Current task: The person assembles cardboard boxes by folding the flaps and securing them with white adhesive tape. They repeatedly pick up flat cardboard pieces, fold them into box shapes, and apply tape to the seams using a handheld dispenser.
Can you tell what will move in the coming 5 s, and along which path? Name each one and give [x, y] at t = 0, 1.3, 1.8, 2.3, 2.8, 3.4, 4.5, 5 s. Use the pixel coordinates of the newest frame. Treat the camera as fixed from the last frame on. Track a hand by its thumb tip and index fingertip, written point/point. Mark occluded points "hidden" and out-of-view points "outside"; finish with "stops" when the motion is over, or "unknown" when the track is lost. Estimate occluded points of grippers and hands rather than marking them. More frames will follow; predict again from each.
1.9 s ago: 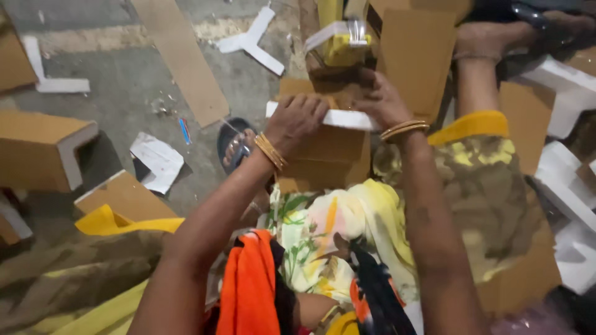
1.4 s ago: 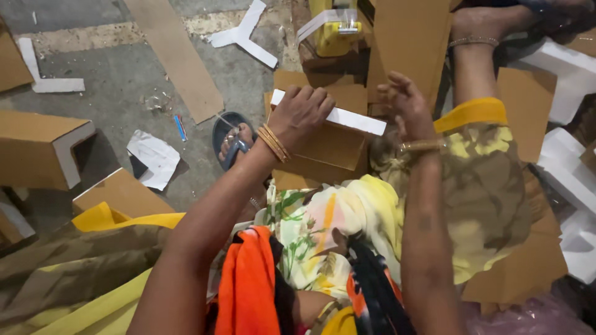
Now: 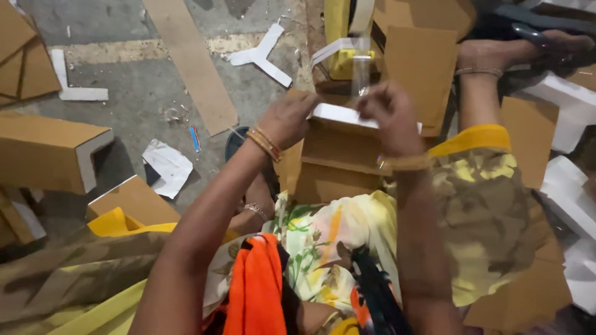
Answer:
cardboard-covered foam corner protector: [354, 140] [364, 130] [364, 164] [362, 168] [383, 119] [329, 130] [328, 126] [326, 125]
left hand: [307, 115]/[319, 103] [323, 121]/[330, 91] [326, 152]/[329, 121] [324, 154]/[333, 130] [356, 144]/[346, 94] [313, 119]/[324, 99] [312, 121]/[322, 96] [313, 114]/[322, 93]
right hand: [362, 102]/[361, 98] [344, 80]/[363, 38] [347, 125]/[353, 92] [343, 114]/[351, 89] [414, 138]/[422, 118] [395, 112]/[399, 99] [362, 129]/[379, 105] [353, 84]/[372, 45]

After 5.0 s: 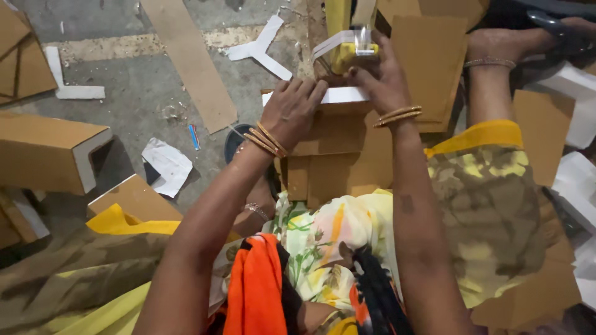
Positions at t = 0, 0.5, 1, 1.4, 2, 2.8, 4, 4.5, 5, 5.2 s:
cardboard-covered foam corner protector: [326, 116] [331, 147] [332, 143] [359, 132] [374, 116] [364, 123] [356, 156] [360, 160] [426, 75] hidden
left hand: [313, 105]/[322, 83] [322, 130]/[334, 114] [324, 124]/[336, 107] [307, 116]/[319, 100] [325, 102]/[331, 85] [326, 112]/[334, 83] [332, 145]/[345, 118] [325, 143]/[332, 114] [330, 130]/[326, 109] [329, 138]/[327, 111]
right hand: [355, 74]/[374, 32] [360, 122]/[357, 92] [360, 137]/[360, 111] [398, 68]/[389, 51] [342, 120]/[342, 114] [360, 77]/[378, 44] [349, 114]/[346, 87] [356, 146]/[363, 113] [388, 158]/[416, 125] [281, 190]/[275, 153]

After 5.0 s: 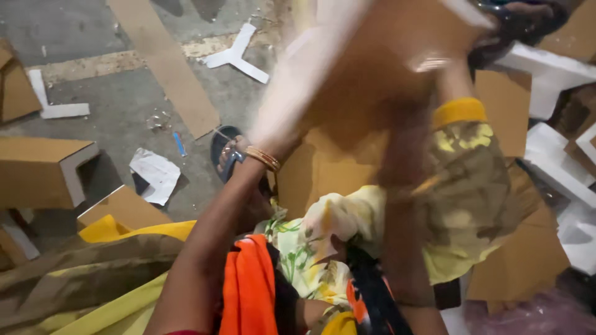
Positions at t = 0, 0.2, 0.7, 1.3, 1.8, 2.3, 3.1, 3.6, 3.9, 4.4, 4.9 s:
white L-shaped foam piece: hidden hidden hidden hidden hidden hidden [305, 152] [310, 144] [316, 149] [305, 142] [313, 136]
large creased brown cardboard sheet: hidden [348, 158] [328, 162] [308, 136] [304, 136] [304, 136] [282, 123] [303, 179] [327, 122] hidden hidden
left hand: [303, 130]/[298, 110] [303, 137]/[298, 112] [292, 130]/[294, 115] [260, 90]/[259, 81] [284, 122]/[279, 92] [279, 122]/[265, 94] [271, 116]/[262, 112] [299, 143]/[302, 125] [311, 140]/[321, 125] [288, 140]/[279, 107] [307, 133]/[302, 114]
right hand: [349, 145]/[372, 112] [248, 182]/[240, 148] [352, 149]/[374, 126] [377, 32]/[387, 15] unknown

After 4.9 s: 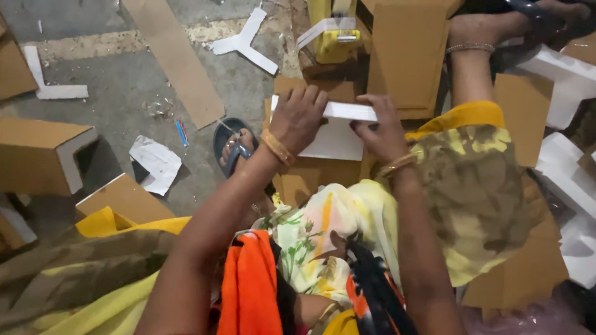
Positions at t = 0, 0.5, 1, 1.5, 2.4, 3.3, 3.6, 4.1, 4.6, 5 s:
white L-shaped foam piece: [329, 124] [332, 126] [333, 125] [338, 121] [347, 113] [330, 108] [329, 107] [324, 102] [313, 98] [313, 99]
small folded brown cardboard sheet: [407, 56] [413, 52] [417, 53] [338, 131] [315, 143] [323, 136] [323, 136] [319, 130] [316, 127] [320, 130]
left hand: [323, 120]/[320, 99] [326, 124]/[322, 100] [326, 122]/[322, 99] [320, 104]/[321, 93] [329, 119]/[321, 104] [314, 110]/[322, 89] [312, 112]/[321, 92] [274, 115]/[279, 91] [307, 105]/[303, 88] [311, 102]/[315, 83]
right hand: [362, 122]/[364, 99] [376, 74]/[411, 43] [417, 76]/[426, 57] [358, 160]/[349, 143] [328, 173]/[318, 148] [346, 130]/[372, 88] [352, 124]/[369, 97] [343, 116]/[369, 93] [343, 109]/[356, 85] [372, 96]/[366, 68]

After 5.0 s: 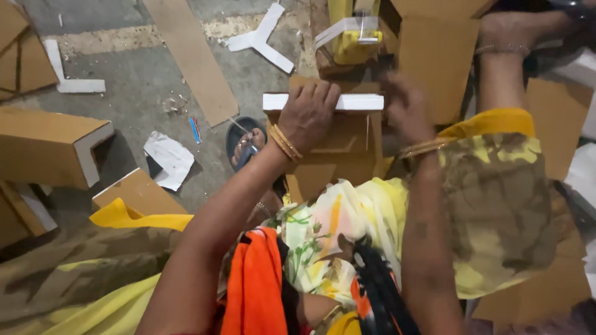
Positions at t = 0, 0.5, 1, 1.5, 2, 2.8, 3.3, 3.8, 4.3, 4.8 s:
white L-shaped foam piece: [331, 102] [328, 96] [329, 91] [328, 97] [335, 109] [342, 120] [364, 112] [365, 111] [378, 100] [381, 90]
small folded brown cardboard sheet: [335, 132] [335, 130] [334, 128] [334, 131] [338, 137] [338, 151] [353, 140] [357, 142] [355, 129] [373, 123]
left hand: [329, 105]/[334, 86] [329, 100]/[330, 86] [328, 100]/[328, 81] [322, 105]/[327, 89] [331, 115]/[337, 96] [339, 124]/[350, 108] [314, 108]/[327, 94] [309, 104]/[324, 89] [318, 95]/[327, 81] [352, 94]/[339, 72]
right hand: [391, 101]/[386, 72] [372, 64]/[374, 64] [365, 107]/[374, 104] [366, 93]/[385, 54] [362, 89]/[379, 50] [377, 139]/[386, 110] [389, 125]/[395, 117] [390, 23]/[387, 25] [343, 120]/[345, 114] [341, 115]/[342, 107]

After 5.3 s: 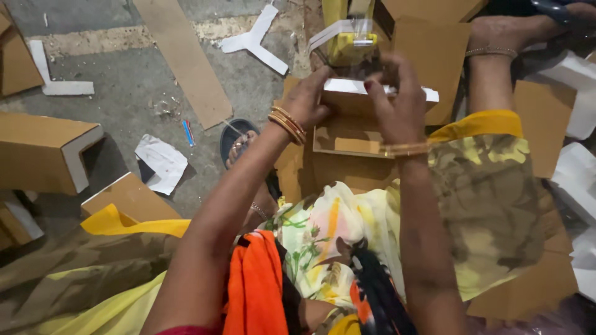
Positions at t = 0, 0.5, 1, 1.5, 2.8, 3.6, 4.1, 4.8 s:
white L-shaped foam piece: [372, 89] [374, 108] [370, 142] [378, 144] [350, 101] [344, 99] [331, 92] [326, 88]
small folded brown cardboard sheet: [359, 123] [356, 135] [360, 169] [364, 169] [348, 136] [343, 130] [333, 124] [326, 124]
left hand: [327, 105]/[331, 76] [322, 112]/[337, 88] [339, 154]/[344, 120] [351, 148]/[356, 125] [318, 117]/[328, 93] [338, 102]/[343, 88] [318, 97]/[324, 81] [313, 97]/[322, 71]
right hand: [368, 85]/[380, 60] [349, 85]/[378, 36] [356, 123]/[364, 82] [358, 114]/[371, 77] [373, 168]/[402, 143] [406, 128]/[406, 103] [376, 23]/[370, 27] [358, 110]/[367, 105]

